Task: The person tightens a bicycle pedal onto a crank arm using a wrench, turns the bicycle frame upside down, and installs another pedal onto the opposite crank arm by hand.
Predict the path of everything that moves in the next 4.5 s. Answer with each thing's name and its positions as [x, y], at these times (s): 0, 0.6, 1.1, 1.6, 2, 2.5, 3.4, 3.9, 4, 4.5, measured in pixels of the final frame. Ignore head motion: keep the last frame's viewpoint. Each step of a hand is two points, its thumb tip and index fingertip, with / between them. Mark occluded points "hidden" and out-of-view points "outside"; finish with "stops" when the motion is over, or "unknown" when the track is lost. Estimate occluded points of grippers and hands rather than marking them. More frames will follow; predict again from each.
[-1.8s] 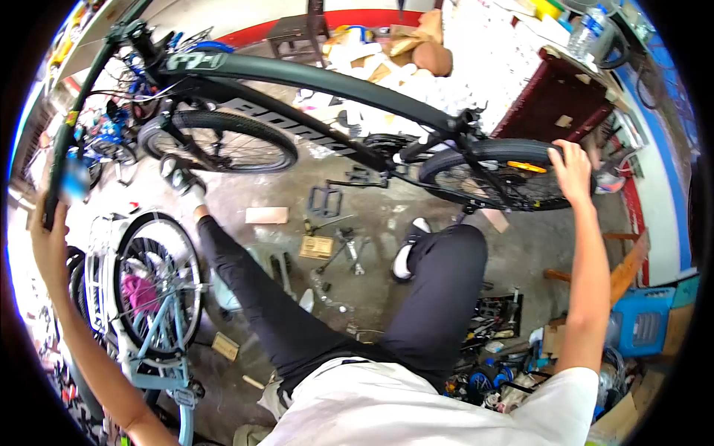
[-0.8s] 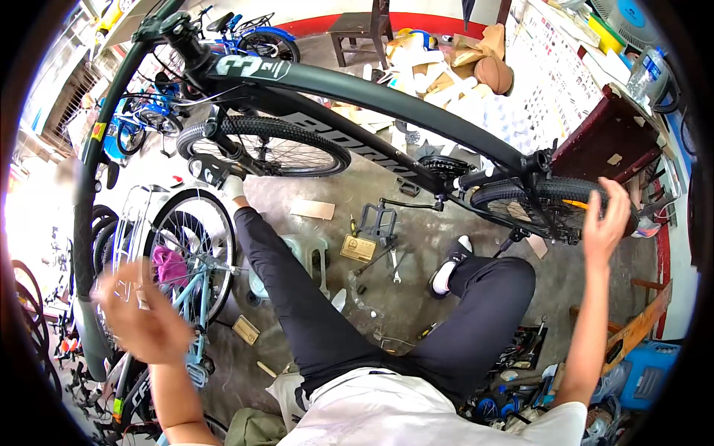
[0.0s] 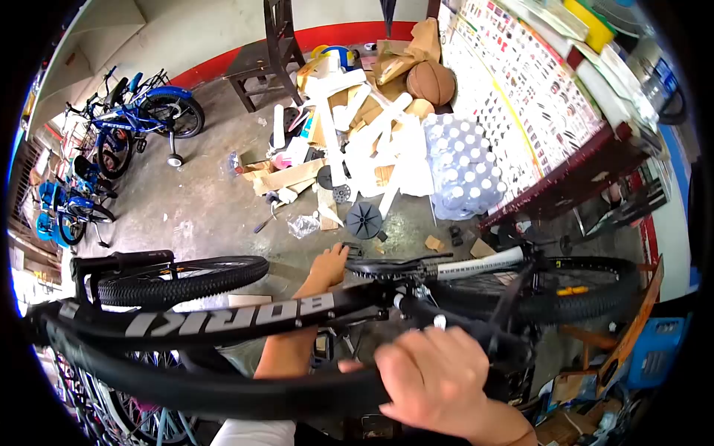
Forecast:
black mountain bike: [279, 392] [335, 265] [265, 394] [263, 377] [286, 369] [319, 362] [331, 375] outside outside outside
black pedal with amber reflectors: [353, 251] [341, 254] [324, 259] [361, 433] [361, 433] [400, 378] [246, 276] [465, 225] [458, 274] [406, 302]
left hand: [340, 269]/[346, 248] [353, 259]/[365, 242] [326, 276]/[314, 240] [255, 372]/[243, 355] [374, 385]/[374, 366] [396, 376]/[398, 349] unknown
right hand: [378, 361]/[396, 364] [364, 353]/[393, 346] [385, 383]/[392, 363] [372, 371]/[398, 361] [365, 361]/[394, 355] [369, 353]/[397, 359] [360, 374]/[392, 369] [350, 440]/outside [350, 440]/outside unknown

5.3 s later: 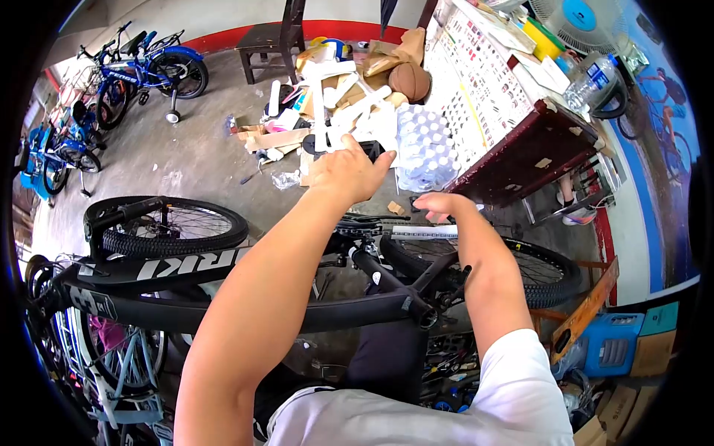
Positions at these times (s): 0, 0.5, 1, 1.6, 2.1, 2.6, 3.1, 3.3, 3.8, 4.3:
black mountain bike: [324, 314] [324, 314] [324, 314] [324, 314] [324, 310] [320, 311] [322, 307] [322, 306] [319, 310] [293, 314]
black pedal with amber reflectors: [368, 154] [360, 149] [381, 138] [377, 141] [378, 140] [378, 138] [381, 138] [383, 139] [379, 142] [354, 175]
left hand: [391, 157]/[341, 146] [380, 141]/[333, 145] [401, 137]/[351, 136] [401, 144]/[351, 136] [401, 144]/[352, 135] [399, 139]/[348, 129] [403, 139]/[351, 129] [403, 140]/[352, 130] [401, 143]/[349, 132] [381, 128]/[348, 159]
right hand: [416, 205]/[419, 205] [405, 196]/[403, 206] [401, 200]/[403, 208] [401, 211]/[403, 213] [394, 224]/[393, 219] [372, 229]/[373, 224] [357, 235]/[330, 213] [355, 236]/[330, 212] [353, 239]/[328, 214] [374, 171]/[370, 162]

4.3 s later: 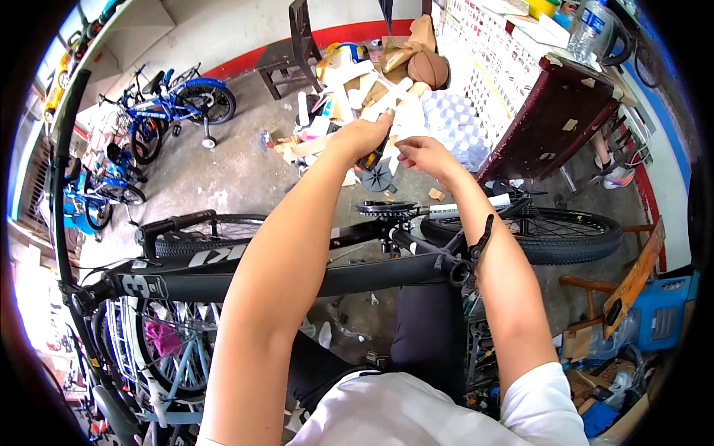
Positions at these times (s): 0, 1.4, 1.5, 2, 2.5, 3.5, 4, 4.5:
black pedal with amber reflectors: [373, 154] [367, 173] stops
left hand: [394, 112]/[372, 147] [368, 158]/[371, 151] [369, 157]/[371, 151] [363, 158]/[370, 152] [383, 142]/[370, 145] [368, 151]/[377, 146] [367, 150]/[374, 144] [382, 152]/[371, 153]
right hand: [398, 154]/[394, 146] [377, 182]/[386, 190] [376, 181]/[386, 190] [375, 175]/[385, 183] [382, 158]/[388, 170] [378, 172]/[376, 166] [378, 171]/[379, 172] [377, 167]/[383, 179]

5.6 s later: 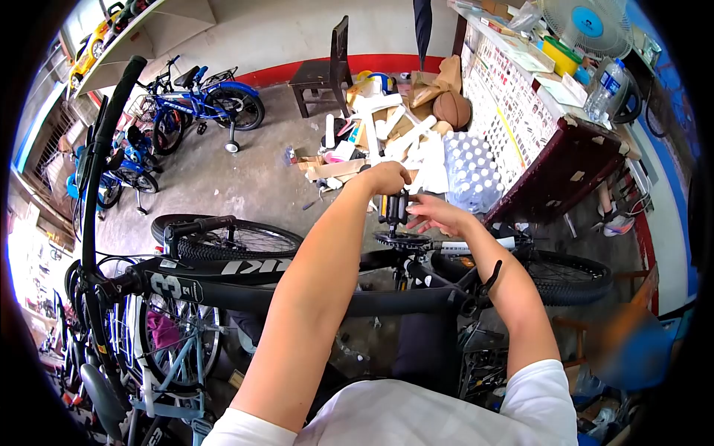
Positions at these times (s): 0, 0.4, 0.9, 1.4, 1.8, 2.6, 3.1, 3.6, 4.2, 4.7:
left hand: [394, 185]/[408, 184] [394, 188]/[407, 185] [394, 191]/[402, 187] [405, 188]/[405, 186] [398, 187]/[404, 187] [398, 190]/[405, 185] [410, 195]/[392, 187] [389, 192]/[400, 184] [389, 191]/[399, 188] [402, 190]/[392, 190]
right hand: [407, 209]/[404, 202] [406, 211]/[404, 206] [406, 204]/[409, 210] [407, 200]/[413, 210] [407, 199]/[414, 210] [416, 197]/[412, 194] [419, 193]/[418, 200] [419, 190]/[416, 196] [417, 191]/[415, 193] [416, 193]/[410, 202]

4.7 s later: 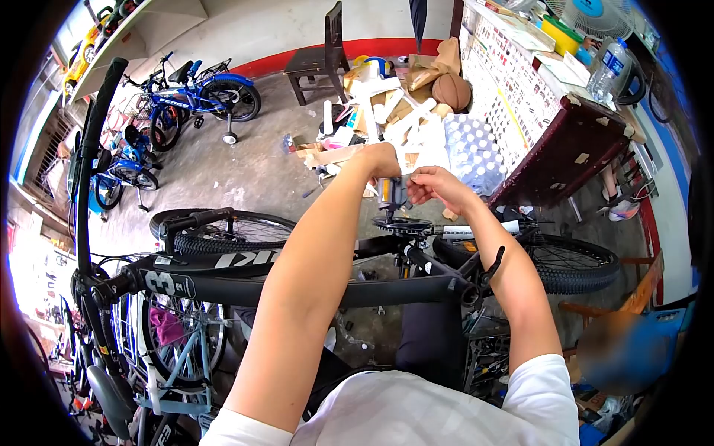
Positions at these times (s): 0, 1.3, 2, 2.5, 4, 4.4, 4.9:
left hand: [400, 173]/[389, 174] [384, 174]/[395, 173] [389, 164]/[386, 158] [382, 172]/[385, 169] [395, 181]/[386, 176] [404, 187]/[391, 172] [380, 182]/[386, 177]
right hand: [414, 176]/[408, 186] [414, 178]/[411, 183] [420, 182]/[409, 181] [413, 191]/[402, 184] [419, 187]/[409, 185] [414, 194]/[407, 189] [413, 192]/[408, 192]

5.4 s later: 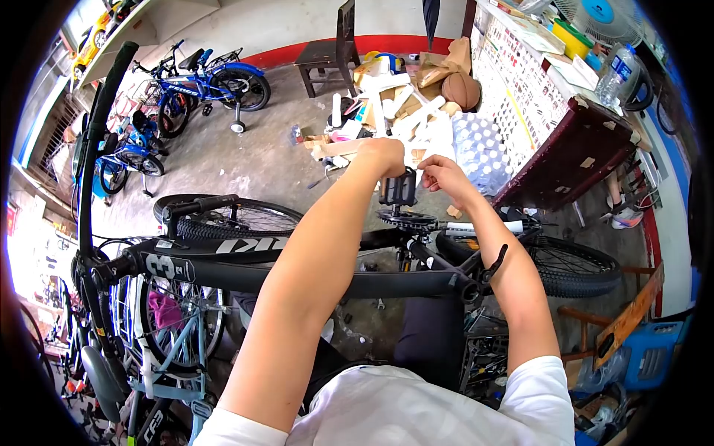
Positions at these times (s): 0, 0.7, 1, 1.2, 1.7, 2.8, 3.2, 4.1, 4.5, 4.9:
left hand: [393, 166]/[387, 163] [384, 169]/[381, 166] [403, 166]/[393, 161] [400, 167]/[391, 163] [425, 170]/[393, 166] [385, 170]/[387, 169] [422, 172]/[402, 165] [404, 177]/[402, 170] [396, 168]/[394, 162] [400, 180]/[399, 172]
right hand: [424, 169]/[417, 169] [421, 180]/[414, 173] [425, 176]/[411, 174] [426, 174]/[413, 169] [422, 187]/[409, 188] [416, 187]/[410, 188] [422, 181]/[409, 183] [423, 181]/[412, 180] [423, 185]/[413, 186] [418, 187]/[411, 183]

